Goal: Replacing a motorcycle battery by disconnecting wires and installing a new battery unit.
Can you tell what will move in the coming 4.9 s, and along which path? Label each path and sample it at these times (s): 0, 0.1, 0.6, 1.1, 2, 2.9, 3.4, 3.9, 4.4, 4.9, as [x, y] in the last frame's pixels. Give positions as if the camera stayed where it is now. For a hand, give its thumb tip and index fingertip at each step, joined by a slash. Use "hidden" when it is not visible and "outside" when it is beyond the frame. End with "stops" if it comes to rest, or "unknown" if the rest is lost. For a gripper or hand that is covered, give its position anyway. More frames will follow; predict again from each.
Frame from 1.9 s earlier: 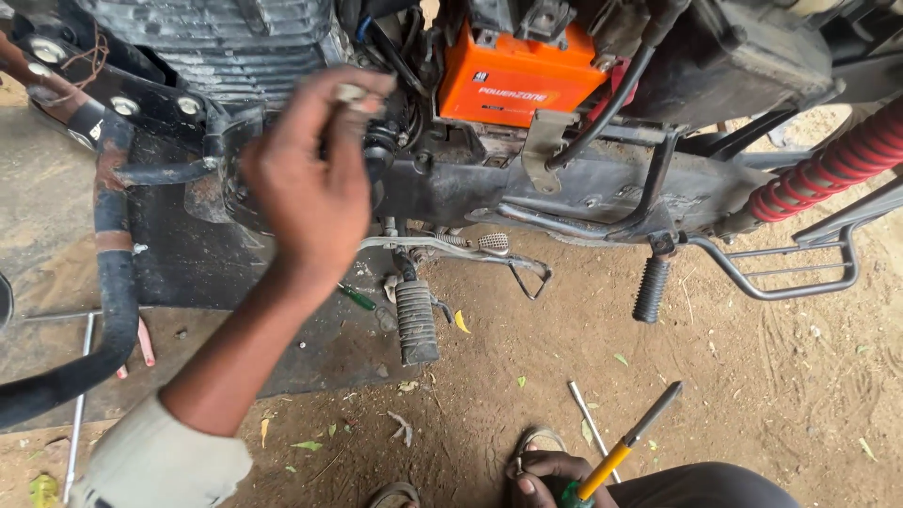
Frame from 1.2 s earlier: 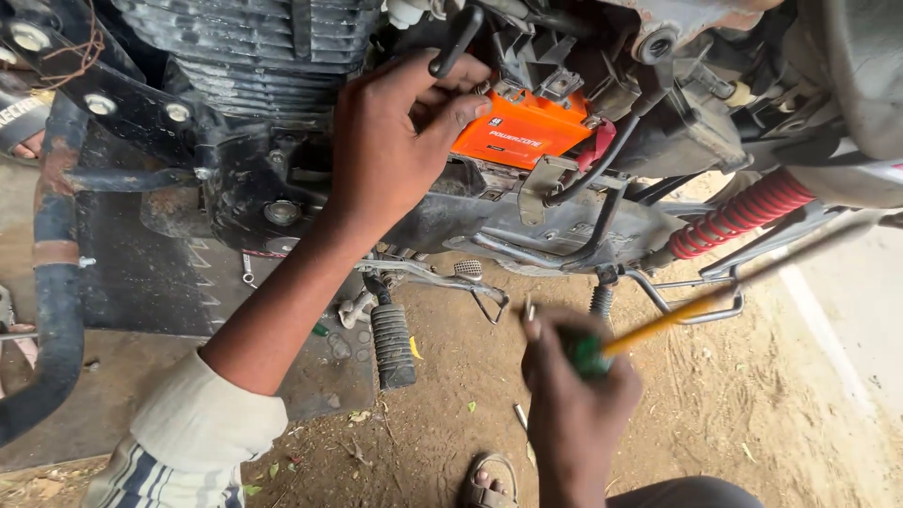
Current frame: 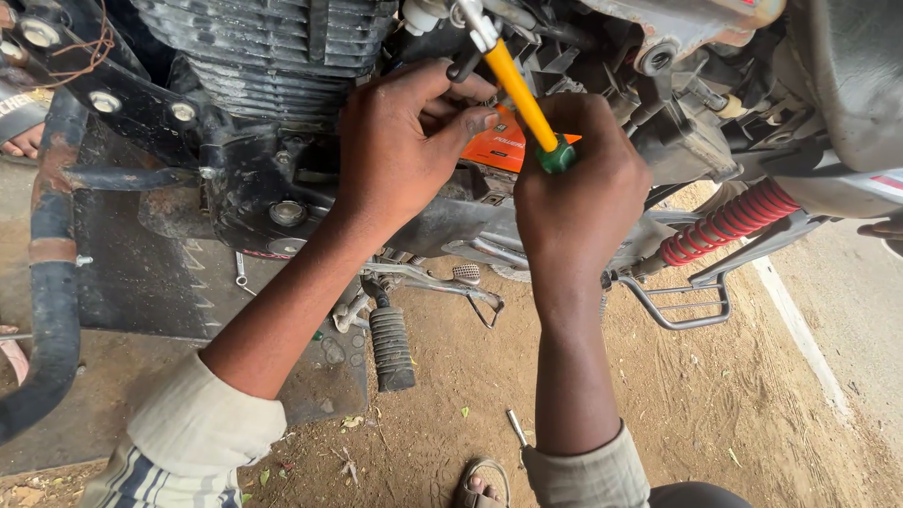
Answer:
yellow screwdriver with green handle: [518, 93] [535, 81] [536, 66] [549, 71] [505, 67] [624, 200] [623, 179] [635, 215] [648, 193] [664, 191]
left hand: [488, 111]/[481, 95] [484, 111]/[479, 96] [488, 117]/[476, 106] [513, 108]/[509, 87] [547, 75]/[525, 68] [540, 63]/[521, 48] [529, 89]/[510, 63] [607, 151]/[627, 147] [606, 133]/[643, 117] [616, 136]/[639, 124]
right hand: [542, 130]/[547, 111] [533, 110]/[556, 111] [527, 103]/[564, 113] [540, 108]/[568, 104] [565, 112]/[612, 82] [634, 293]/[659, 231] [640, 287]/[661, 210] [675, 286]/[675, 245] [684, 287]/[658, 266] [728, 250]/[679, 255]

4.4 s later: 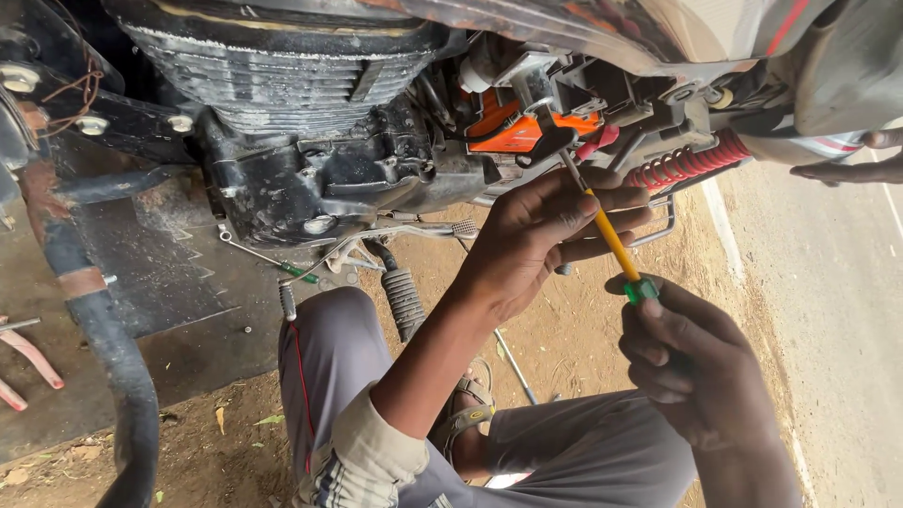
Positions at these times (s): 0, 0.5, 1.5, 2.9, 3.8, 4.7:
yellow screwdriver with green handle: [615, 244] [626, 241] [637, 251] [626, 253] [620, 242] [612, 246]
left hand: [589, 201]/[615, 183] [594, 197]/[611, 183] [617, 209]/[635, 186] [619, 205]/[630, 196] [599, 191]/[615, 190] [594, 192]/[603, 196]
right hand: [636, 315]/[617, 288] [666, 294]/[631, 280] [698, 319]/[648, 325] [651, 333]/[670, 309] [633, 325]/[638, 313] [650, 315]/[611, 318]

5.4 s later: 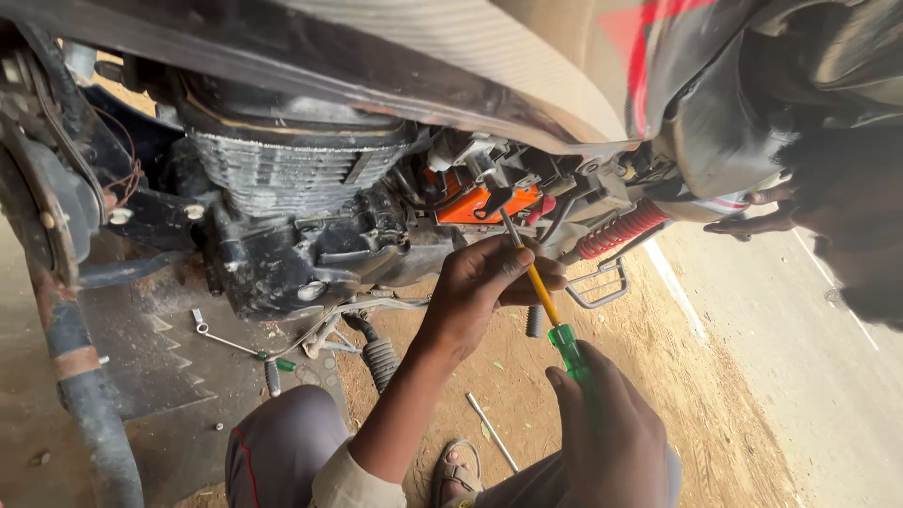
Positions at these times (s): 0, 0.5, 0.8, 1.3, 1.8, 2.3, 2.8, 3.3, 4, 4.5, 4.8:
yellow screwdriver with green handle: [545, 296] [542, 296] [548, 294] [618, 333] [658, 370] [636, 303] [621, 302] [583, 261] [600, 322] [600, 328] [621, 292]
bent metal battery strap: hidden hidden hidden [501, 252] [525, 261] [514, 255] [531, 271] [541, 279] [545, 276] [545, 274] [553, 280]
left hand: [525, 254]/[541, 250] [564, 350]/[579, 324] [577, 344]/[584, 322] [505, 300]/[490, 273] [537, 295]/[516, 278] [524, 282]/[526, 291] [538, 278]/[532, 281] [562, 291]/[549, 295] [529, 282]/[544, 247] [535, 280]/[527, 246] [554, 292]/[539, 264]
right hand: [558, 370]/[579, 346] [580, 372]/[555, 383] [595, 366]/[569, 382] [626, 394]/[599, 381] [622, 368]/[617, 351] [606, 306]/[591, 301] [600, 301]/[586, 297] [574, 289]/[567, 275] [560, 312]/[565, 290] [570, 300]/[580, 285] [582, 276]/[575, 262]

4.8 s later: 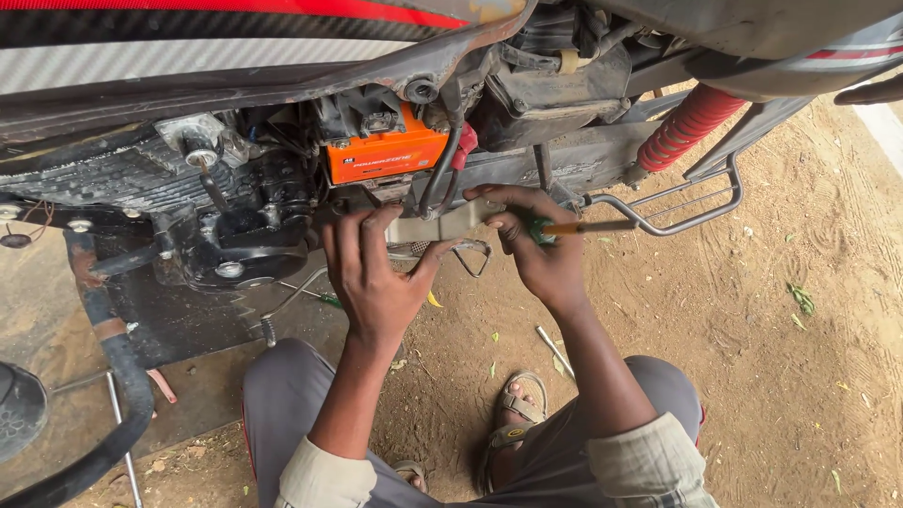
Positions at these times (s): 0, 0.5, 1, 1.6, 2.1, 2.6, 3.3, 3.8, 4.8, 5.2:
yellow screwdriver with green handle: [563, 229] [461, 216] [546, 192] [530, 176] [505, 224] [478, 205] [446, 216] [472, 226] [466, 249] [456, 248]
bent metal battery strap: [440, 224] [418, 227] [432, 225] [421, 221] [418, 232] [408, 217] [411, 217] [410, 217] [426, 246] [416, 240]
left hand: [450, 239]/[394, 210] [434, 241]/[393, 217] [401, 233]/[403, 216] [412, 241]/[377, 219] [398, 228]/[426, 234] [419, 239]/[399, 197] [394, 235]/[391, 199] [403, 231]/[405, 220] [393, 206]/[404, 205] [387, 240]/[378, 218]
right hand: [490, 213]/[487, 194] [438, 238]/[441, 217] [480, 220]/[449, 218] [448, 233]/[436, 229] [455, 232]/[464, 224] [447, 245]/[452, 227] [415, 232]/[430, 196] [424, 232]/[436, 206] [455, 247]/[419, 212] [427, 247]/[419, 206]

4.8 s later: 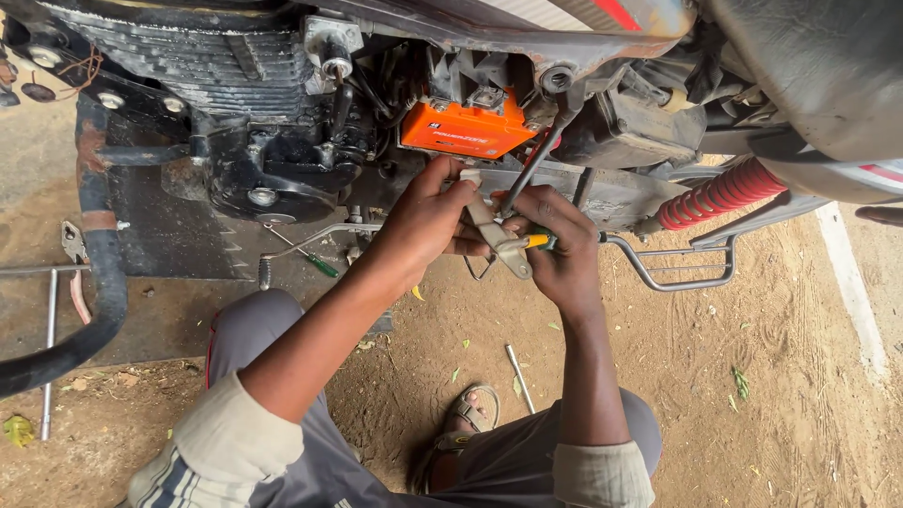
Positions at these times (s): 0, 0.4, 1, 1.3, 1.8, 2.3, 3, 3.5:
yellow screwdriver with green handle: [533, 241] [524, 238] [517, 227] [514, 223] [519, 222] [536, 225] [601, 201] [598, 167]
bent metal battery strap: [491, 229] [486, 220] [493, 224] [487, 214] [480, 207] [476, 212] [478, 165] [460, 194]
left hand: [471, 181]/[477, 183] [462, 211]/[455, 188] [504, 235]/[475, 216] [498, 222]/[478, 209] [476, 200]/[471, 199] [482, 237]/[463, 202] [430, 174]/[457, 160] [428, 205]/[436, 184]
right hand: [520, 237]/[502, 194] [494, 229]/[501, 188] [497, 218]/[503, 188] [506, 215]/[503, 190] [511, 215]/[503, 188] [494, 217]/[498, 192] [527, 197]/[519, 170] [518, 180]/[493, 179]

